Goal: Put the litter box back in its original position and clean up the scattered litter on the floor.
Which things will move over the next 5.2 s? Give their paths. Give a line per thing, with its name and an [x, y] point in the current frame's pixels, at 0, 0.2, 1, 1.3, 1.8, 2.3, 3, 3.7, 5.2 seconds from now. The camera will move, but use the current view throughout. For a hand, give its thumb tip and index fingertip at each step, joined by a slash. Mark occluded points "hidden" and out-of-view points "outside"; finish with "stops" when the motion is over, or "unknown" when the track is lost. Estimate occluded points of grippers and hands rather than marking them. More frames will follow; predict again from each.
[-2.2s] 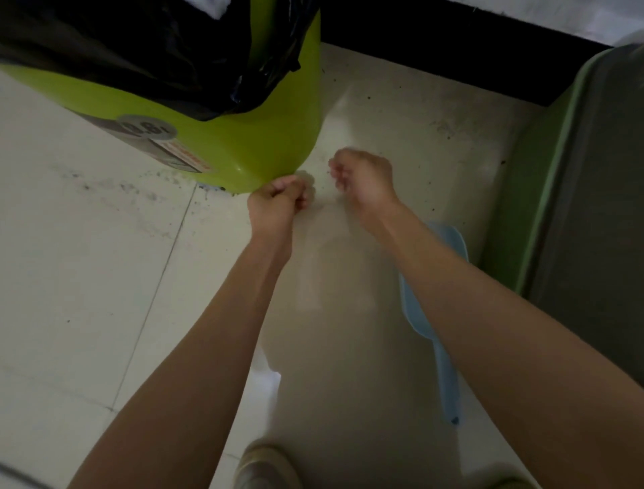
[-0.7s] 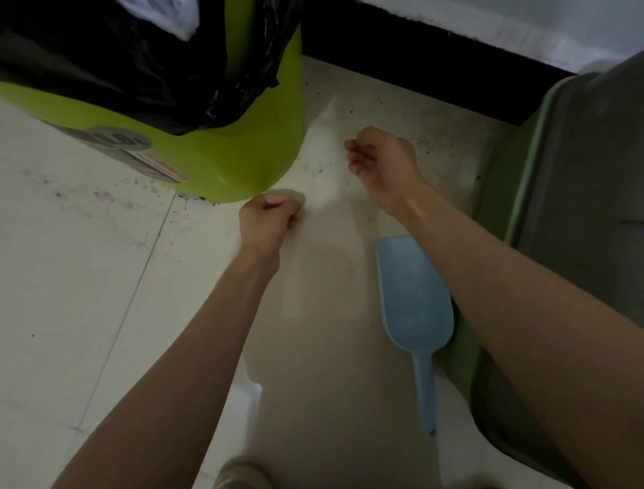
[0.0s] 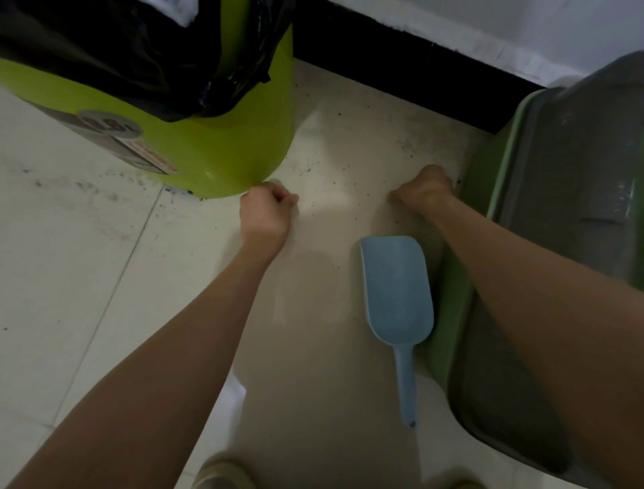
left hand: [291, 190]/[288, 194] [292, 191]/[286, 195] [295, 203]/[281, 196] [292, 223]/[285, 205] [291, 214]/[287, 214] [281, 205]/[279, 206] [280, 197]/[275, 195] [280, 194]/[277, 200] [274, 224]/[284, 217]
right hand: [398, 190]/[413, 188] [403, 193]/[409, 191] [375, 171]/[364, 179] [358, 180]/[355, 178] [382, 169]/[373, 176] [373, 187]/[372, 193] [343, 169]/[347, 169] [361, 146]/[364, 143] [383, 188]/[388, 189]

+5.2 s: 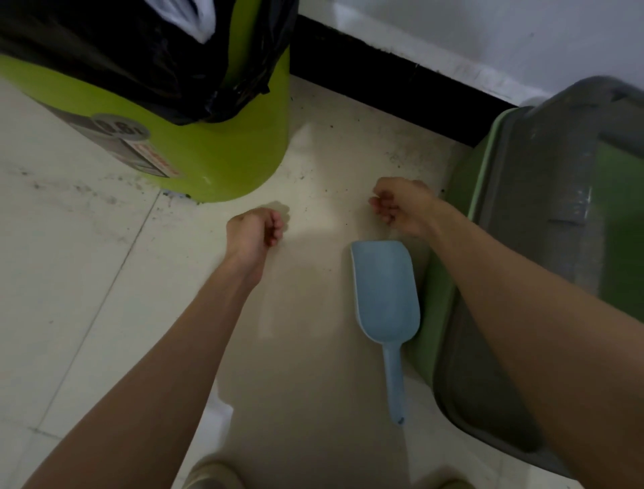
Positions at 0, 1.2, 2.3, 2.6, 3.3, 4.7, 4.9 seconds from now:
left hand: [268, 228]/[278, 221] [273, 222]/[276, 234] [326, 185]/[325, 184] [322, 182]/[324, 189] [344, 185]/[337, 184] [299, 210]/[304, 210] [287, 215]/[291, 215]
right hand: [372, 195]/[377, 196] [388, 209]/[387, 217] [388, 189]/[383, 195] [390, 184]/[385, 198] [381, 184]/[376, 194] [383, 196]/[366, 202] [366, 189]/[355, 196]

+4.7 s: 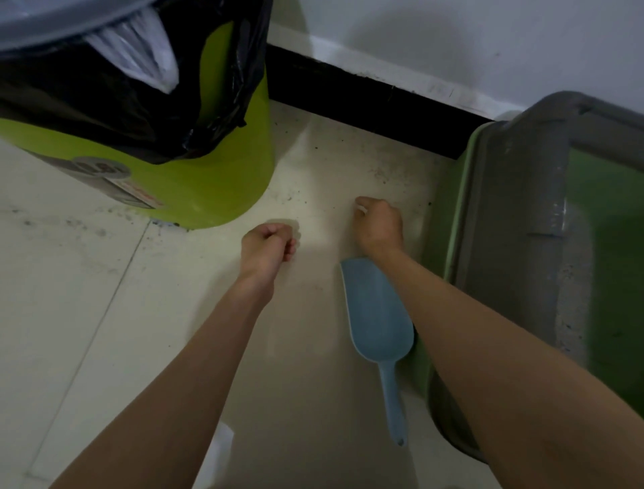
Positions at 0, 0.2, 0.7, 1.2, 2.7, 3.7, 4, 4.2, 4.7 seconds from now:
gray-blue trash can lid: [50, 18] [50, 18] [50, 18] [50, 18] [50, 18] [50, 18] [50, 18] [50, 18] outside
small bunch of cat litter granules: hidden hidden hidden hidden hidden [401, 197] [381, 186] [345, 166] [275, 129]
left hand: [288, 231]/[292, 231] [276, 236]/[280, 237] [274, 238]/[279, 239] [351, 202]/[356, 204] [375, 85]/[415, 96] unknown
right hand: [370, 212]/[354, 219] [353, 206]/[343, 213] [347, 207]/[343, 208] [427, 101]/[435, 89] [480, 168]/[450, 155] [397, 70]/outside [363, 70]/[266, 4] [301, 200]/[239, 179] [300, 32]/[199, 48]

